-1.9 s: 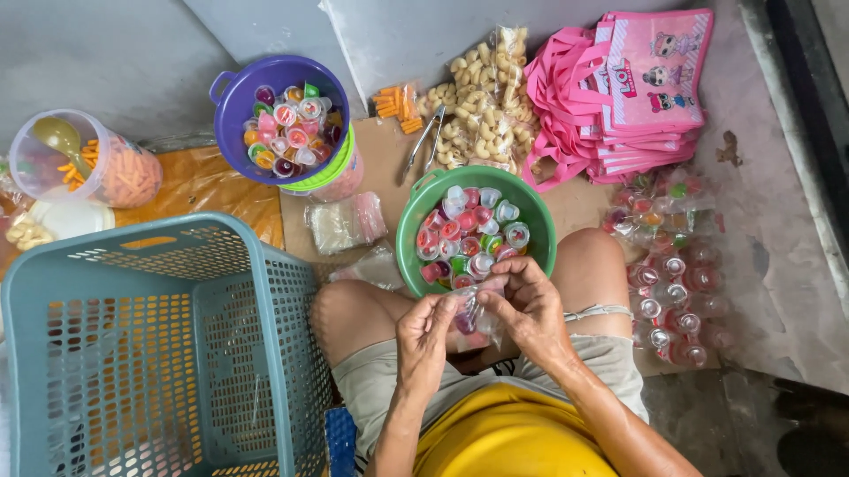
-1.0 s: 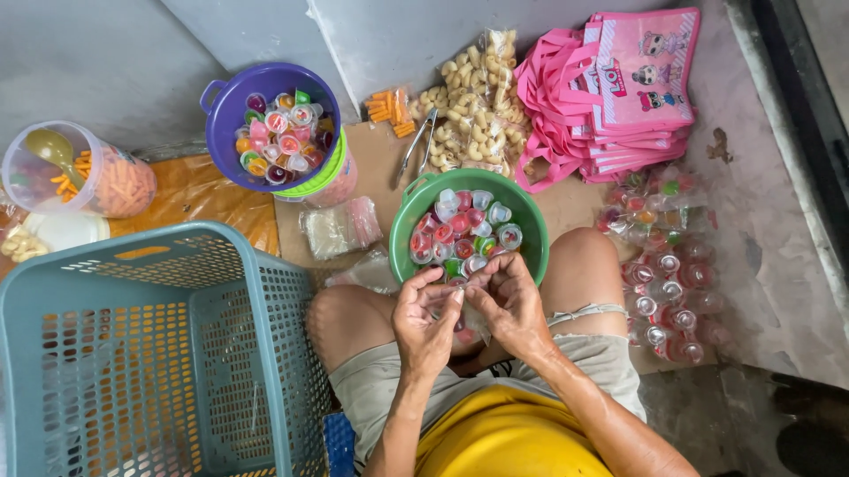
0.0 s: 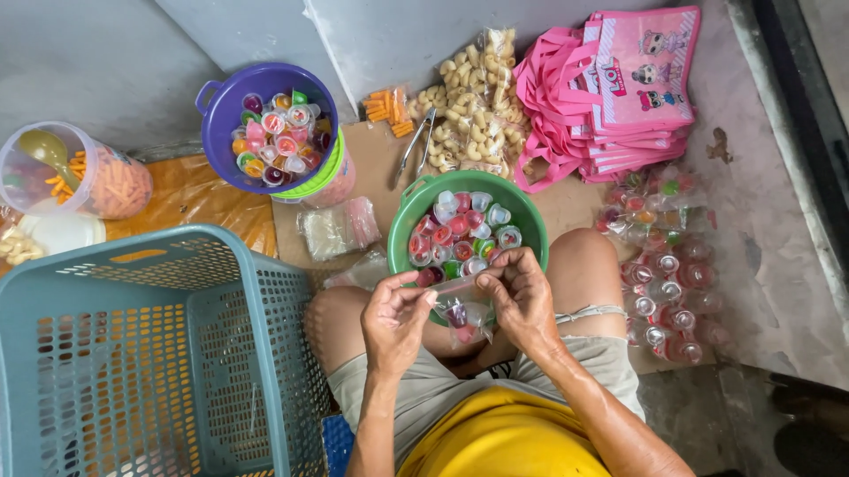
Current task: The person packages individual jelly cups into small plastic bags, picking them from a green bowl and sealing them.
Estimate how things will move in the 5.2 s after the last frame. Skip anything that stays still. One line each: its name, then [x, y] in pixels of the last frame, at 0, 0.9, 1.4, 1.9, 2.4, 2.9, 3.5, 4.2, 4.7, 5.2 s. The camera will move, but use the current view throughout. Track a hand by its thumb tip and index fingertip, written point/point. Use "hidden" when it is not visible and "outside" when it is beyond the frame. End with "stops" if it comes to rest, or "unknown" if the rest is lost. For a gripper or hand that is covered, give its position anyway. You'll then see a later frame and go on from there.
small clear bag filled with jelly cups: [463, 311] [588, 282] hidden hidden hidden hidden hidden hidden hidden hidden
small clear plastic bag: hidden hidden hidden hidden [333, 252] [357, 292] [344, 298] [369, 290] [386, 302] [386, 314]
pink jelly cup: hidden [421, 279] [421, 279] [421, 279] [421, 279] [421, 279] [425, 281] [431, 295] [415, 293] [400, 299]
left hand: [433, 299]/[419, 274] [387, 274]/[369, 253] [367, 270]/[360, 261] [359, 262]/[359, 263] [333, 260]/[334, 268] [386, 307]/[359, 303] [367, 288]/[359, 293] [405, 285]/[394, 291] [414, 310]/[400, 301] [397, 318]/[383, 300]
right hand: [482, 278]/[493, 265] [630, 266]/[627, 266] [642, 267]/[642, 261] [589, 283]/[606, 270] [603, 280]/[610, 269] [462, 288]/[463, 281] [419, 300]/[421, 287] [433, 310]/[432, 293] [423, 319]/[428, 302] [429, 308]/[416, 298]

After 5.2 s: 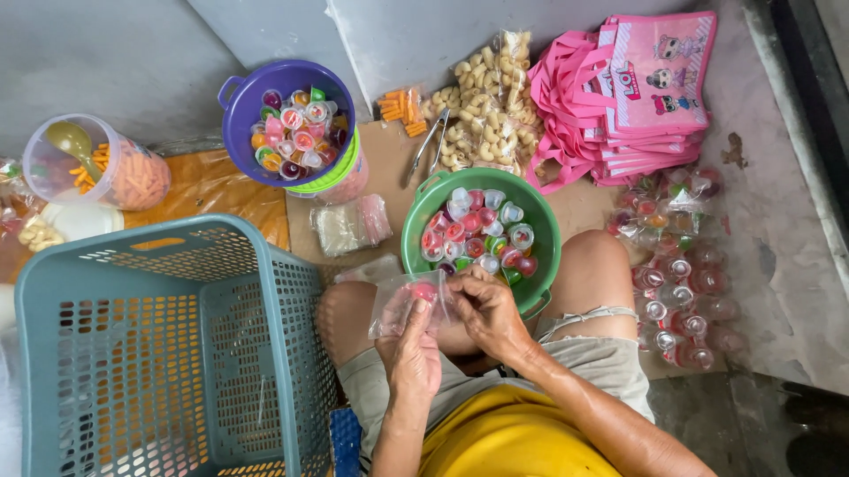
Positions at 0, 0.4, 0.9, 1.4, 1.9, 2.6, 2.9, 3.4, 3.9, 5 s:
small clear plastic bag: [411, 305] [391, 299] [393, 297] [398, 305] [391, 303] [389, 302] [388, 301] [390, 298] [416, 300] [419, 299]
pink jelly cup: [422, 291] [394, 284] [399, 285] [406, 291] [403, 287] [400, 287] [401, 285] [402, 282] [419, 286] [414, 286]
dark purple jelly cup: [446, 269] [446, 269] [441, 272] [423, 305] [417, 305] [413, 303] [413, 301] [414, 299] hidden hidden
green jelly cup: hidden hidden hidden [461, 267] [461, 267] [461, 267] [460, 272] [459, 279] [442, 285] [435, 280]
left hand: [423, 309]/[408, 290] [392, 302]/[385, 289] [392, 299]/[387, 291] [410, 307]/[401, 294] [402, 305]/[395, 291] [394, 299]/[393, 288] [398, 299]/[397, 293] [399, 292]/[393, 285] [433, 294]/[420, 290] [439, 303]/[423, 291]
right hand: [455, 301]/[443, 290] [476, 274]/[467, 256] [461, 282]/[455, 283] [460, 324]/[434, 314] [474, 264]/[469, 250] [473, 257]/[472, 250] [466, 281]/[459, 262] [471, 273]/[470, 276] [460, 292]/[459, 292] [456, 310]/[452, 283]

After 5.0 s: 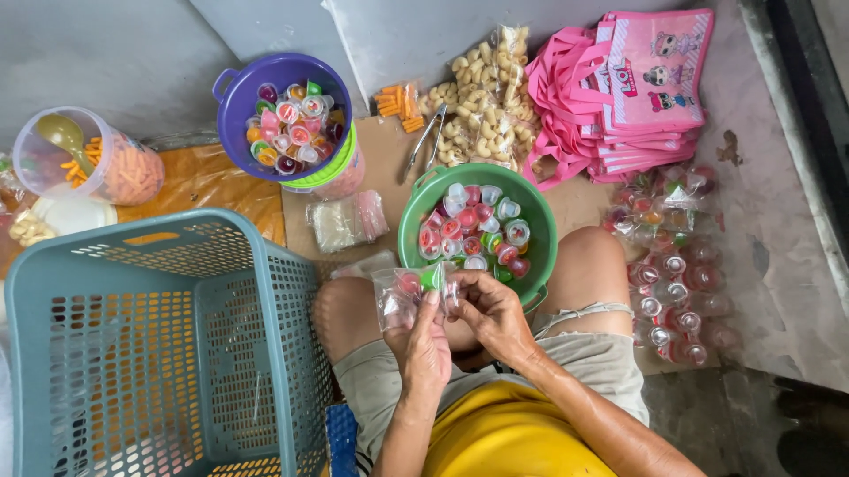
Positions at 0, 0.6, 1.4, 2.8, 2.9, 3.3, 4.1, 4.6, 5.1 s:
small clear plastic bag: [415, 297] [421, 292] [468, 305] [467, 300] [468, 300] [468, 298] [624, 249] [661, 216] [661, 216]
pink jelly cup: [410, 284] [414, 287] [460, 322] [468, 316] [468, 317] [465, 316] [598, 272] [649, 212] [649, 212]
green jelly cup: [431, 278] [435, 278] [452, 303] [459, 297] [456, 296] [453, 296] [615, 244] [670, 213] [670, 213]
left hand: [434, 300]/[419, 289] [431, 307]/[420, 285] [445, 281]/[456, 279] [455, 285]/[430, 247] [447, 286]/[425, 249] [436, 281]/[435, 269] [426, 257]/[413, 240] [376, 261]/[370, 258] [371, 258]/[370, 262]
right hand: [452, 308]/[448, 281] [464, 292]/[460, 296] [486, 278]/[497, 263] [485, 272]/[504, 253] [484, 272]/[505, 253] [493, 267]/[503, 253] [648, 252]/[658, 219] [677, 240]/[679, 237] [671, 325]/[674, 328]

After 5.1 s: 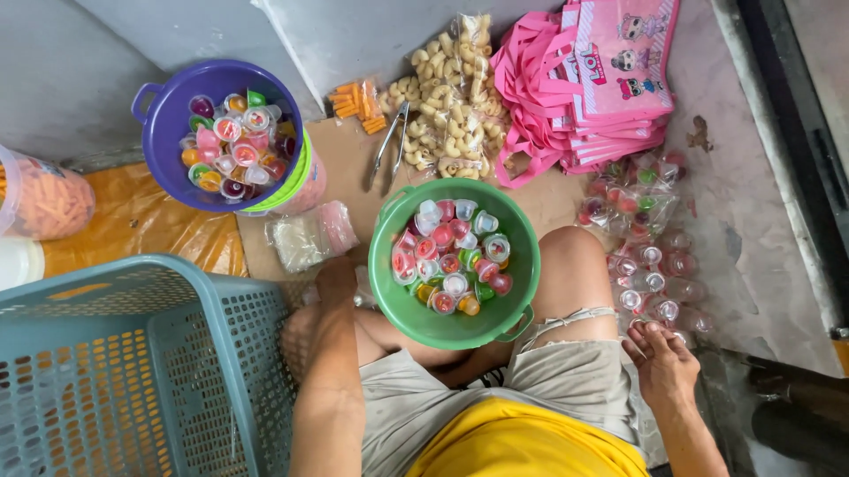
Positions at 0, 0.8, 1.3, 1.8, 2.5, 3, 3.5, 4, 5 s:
small clear plastic bag: hidden [304, 251] [310, 256] [340, 331] [372, 356] [356, 346] [364, 340] [361, 344] [364, 351]
pink jelly cup: hidden hidden hidden hidden hidden hidden [413, 339] [381, 333] [379, 336]
left hand: [344, 271]/[343, 275] [332, 279]/[324, 280] [307, 285]/[313, 263] [321, 345]/[321, 325] [402, 368]/[371, 339] [371, 343]/[364, 333] [383, 337]/[371, 322] [389, 348]/[371, 321] [391, 358]/[386, 344]
right hand: [653, 328]/[656, 331] [630, 325]/[628, 326] [626, 324]/[623, 325] [514, 352]/[513, 336] [457, 279]/[463, 261] [453, 252]/[445, 230] [420, 358]/[434, 341] [426, 260]/[430, 252] [410, 369]/[408, 360]

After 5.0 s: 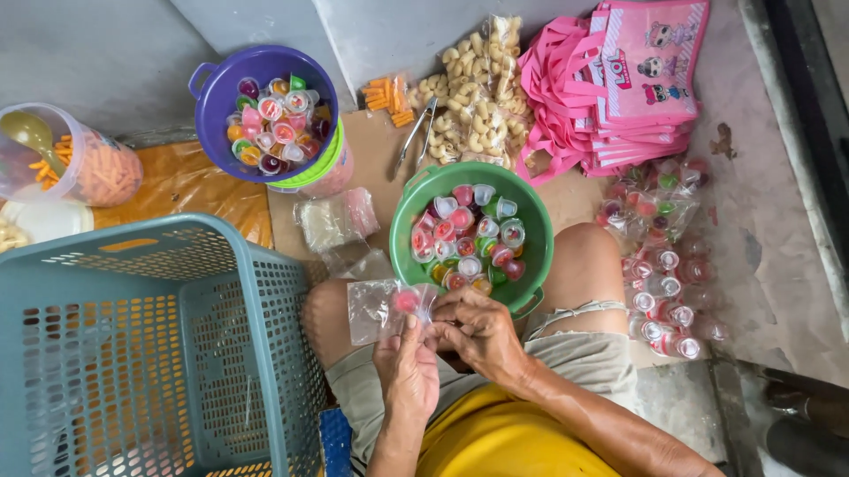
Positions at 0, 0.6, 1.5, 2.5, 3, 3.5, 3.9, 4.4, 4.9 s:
small clear plastic bag: [391, 311] [382, 309] [414, 306] [396, 296] [392, 295] [424, 298] [464, 301] [468, 284] [464, 270]
pink jelly cup: [405, 301] [390, 295] [421, 290] [380, 296] [375, 298] [407, 298] [451, 304] [466, 304] hidden
white jelly cup: [423, 314] [397, 319] [426, 315] [404, 313] [400, 313] [431, 314] [473, 319] hidden hidden
green jelly cup: [486, 246] [469, 267] [445, 297] [405, 289] [398, 289] [433, 288] [478, 293] [470, 283] [457, 276]
left hand: [415, 322]/[411, 309] [403, 327]/[393, 299] [437, 319]/[441, 312] [391, 307]/[394, 307] [387, 311]/[382, 297] [421, 320]/[406, 290] [456, 327]/[449, 294] [468, 285]/[459, 254] [452, 264]/[445, 242]
right hand: [434, 330]/[432, 321] [488, 252]/[485, 242] [464, 312]/[454, 290] [509, 284]/[499, 272] [667, 349]/[663, 335] [633, 381]/[629, 380] [517, 303]/[504, 292] [466, 261]/[462, 240] [481, 256]/[491, 230]

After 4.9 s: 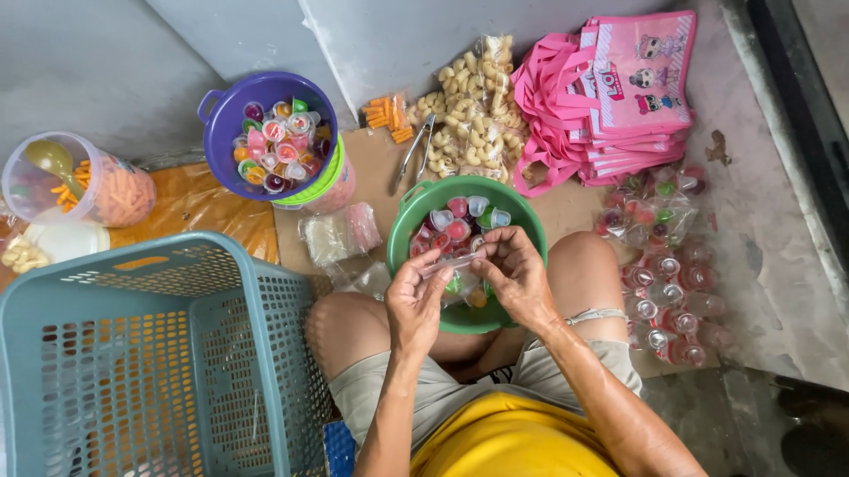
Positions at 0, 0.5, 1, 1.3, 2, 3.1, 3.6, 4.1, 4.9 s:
small clear plastic bag: [460, 278] [459, 279] [460, 278] [461, 279] [470, 304] [633, 233] [629, 190] stops
pink jelly cup: hidden hidden hidden hidden hidden [640, 232] [635, 181] hidden hidden
green jelly cup: [452, 284] hidden hidden hidden [474, 315] [642, 225] [631, 182] stops
left hand: [447, 272]/[440, 251] [461, 276]/[436, 246] [459, 277]/[436, 243] [457, 280]/[434, 241] [456, 315]/[445, 265] [496, 355]/[549, 383] unknown
right hand: [476, 264]/[485, 239] [471, 268]/[483, 247] [472, 266]/[485, 247] [479, 265]/[495, 251] [512, 287]/[531, 272] [682, 223]/[681, 219] [682, 188]/[688, 203] [595, 275]/[615, 257] [565, 272]/[584, 264]

